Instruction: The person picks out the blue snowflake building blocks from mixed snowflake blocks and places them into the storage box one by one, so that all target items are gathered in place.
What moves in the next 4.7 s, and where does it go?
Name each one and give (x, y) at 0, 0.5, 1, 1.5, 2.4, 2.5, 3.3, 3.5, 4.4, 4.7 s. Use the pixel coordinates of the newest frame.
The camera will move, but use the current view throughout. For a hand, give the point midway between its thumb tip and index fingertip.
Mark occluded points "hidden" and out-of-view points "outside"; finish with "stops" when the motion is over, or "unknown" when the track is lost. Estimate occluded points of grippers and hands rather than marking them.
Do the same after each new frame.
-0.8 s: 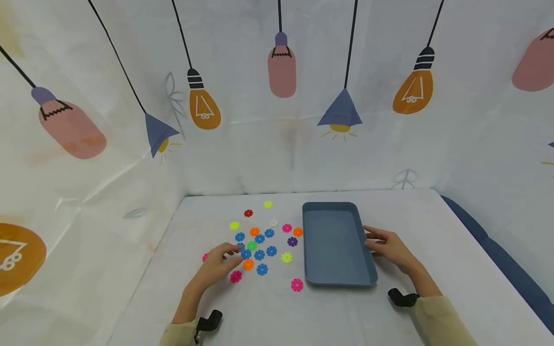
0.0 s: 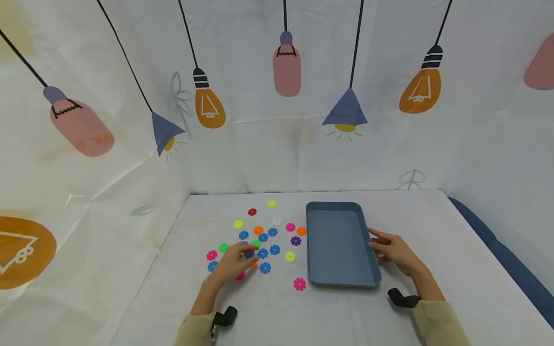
blue snowflake block: (274, 250) (274, 250) (274, 250) (274, 250) (277, 252) (279, 251) (296, 231) (302, 227) (325, 217) (336, 217)
left hand: (259, 257) (268, 255) (273, 253) (275, 254) (277, 255) (279, 253) (296, 232) (301, 227) (326, 216) (335, 216)

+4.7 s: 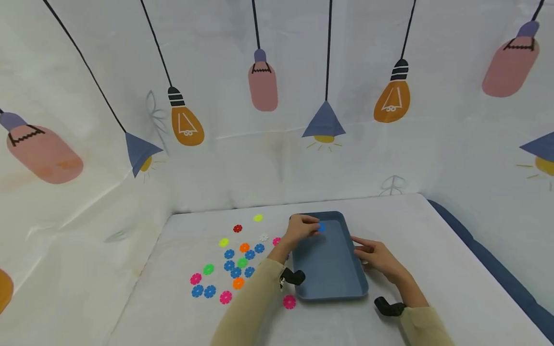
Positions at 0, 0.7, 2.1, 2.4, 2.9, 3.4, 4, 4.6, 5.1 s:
blue snowflake block: (321, 227) (332, 227) stops
left hand: (320, 226) (331, 227) (336, 227) (337, 228) (336, 228) (335, 228) (333, 223) (325, 225) (302, 229)

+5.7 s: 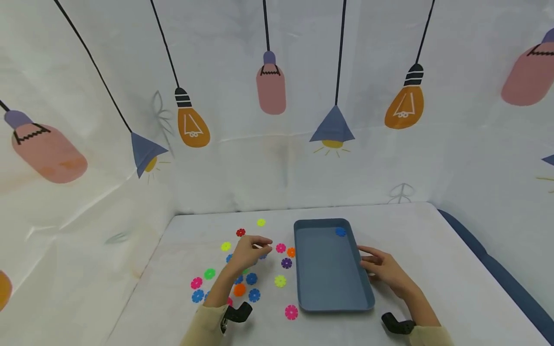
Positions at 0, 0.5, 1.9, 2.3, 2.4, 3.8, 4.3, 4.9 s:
blue snowflake block: (209, 296) (209, 296) (209, 296) (209, 295) (209, 295) (219, 289) (229, 272) (244, 256)
left hand: (272, 249) (247, 268) (209, 299) (208, 300) (207, 301) (218, 289) (227, 271) (244, 257)

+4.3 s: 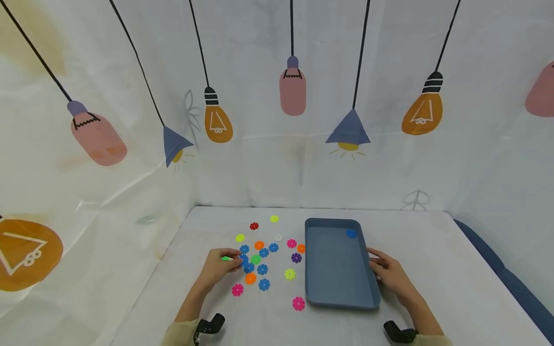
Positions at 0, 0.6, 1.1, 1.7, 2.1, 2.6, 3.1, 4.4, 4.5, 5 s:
blue snowflake block: (243, 259) (258, 246) (278, 239) (298, 232) (315, 227) (336, 233) (346, 232) (354, 238) stops
left hand: (241, 260) (257, 248) (276, 240) (297, 232) (314, 227) (336, 232) (345, 233) (355, 239) stops

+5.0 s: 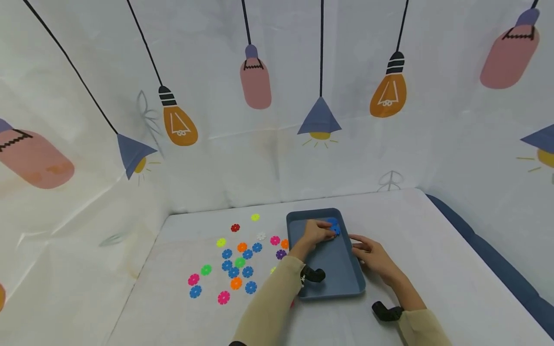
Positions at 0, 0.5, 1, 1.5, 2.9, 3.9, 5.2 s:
left hand: (337, 232) (337, 233) (337, 234) (336, 235) (336, 235) (325, 229) (238, 250)

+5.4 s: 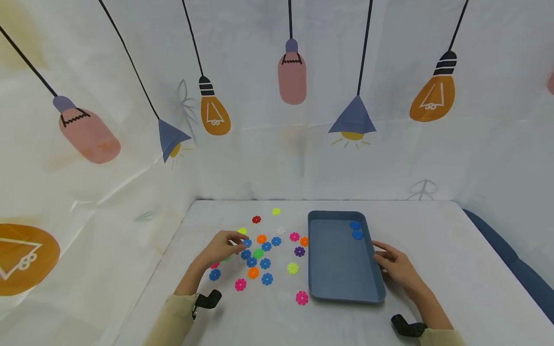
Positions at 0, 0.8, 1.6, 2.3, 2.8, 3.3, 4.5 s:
blue snowflake block: (215, 274) (215, 274) (215, 274) (215, 275) (218, 274) (220, 274) (261, 255)
left hand: (246, 247) (203, 271) (211, 282) (214, 281) (215, 279) (217, 276) (258, 256)

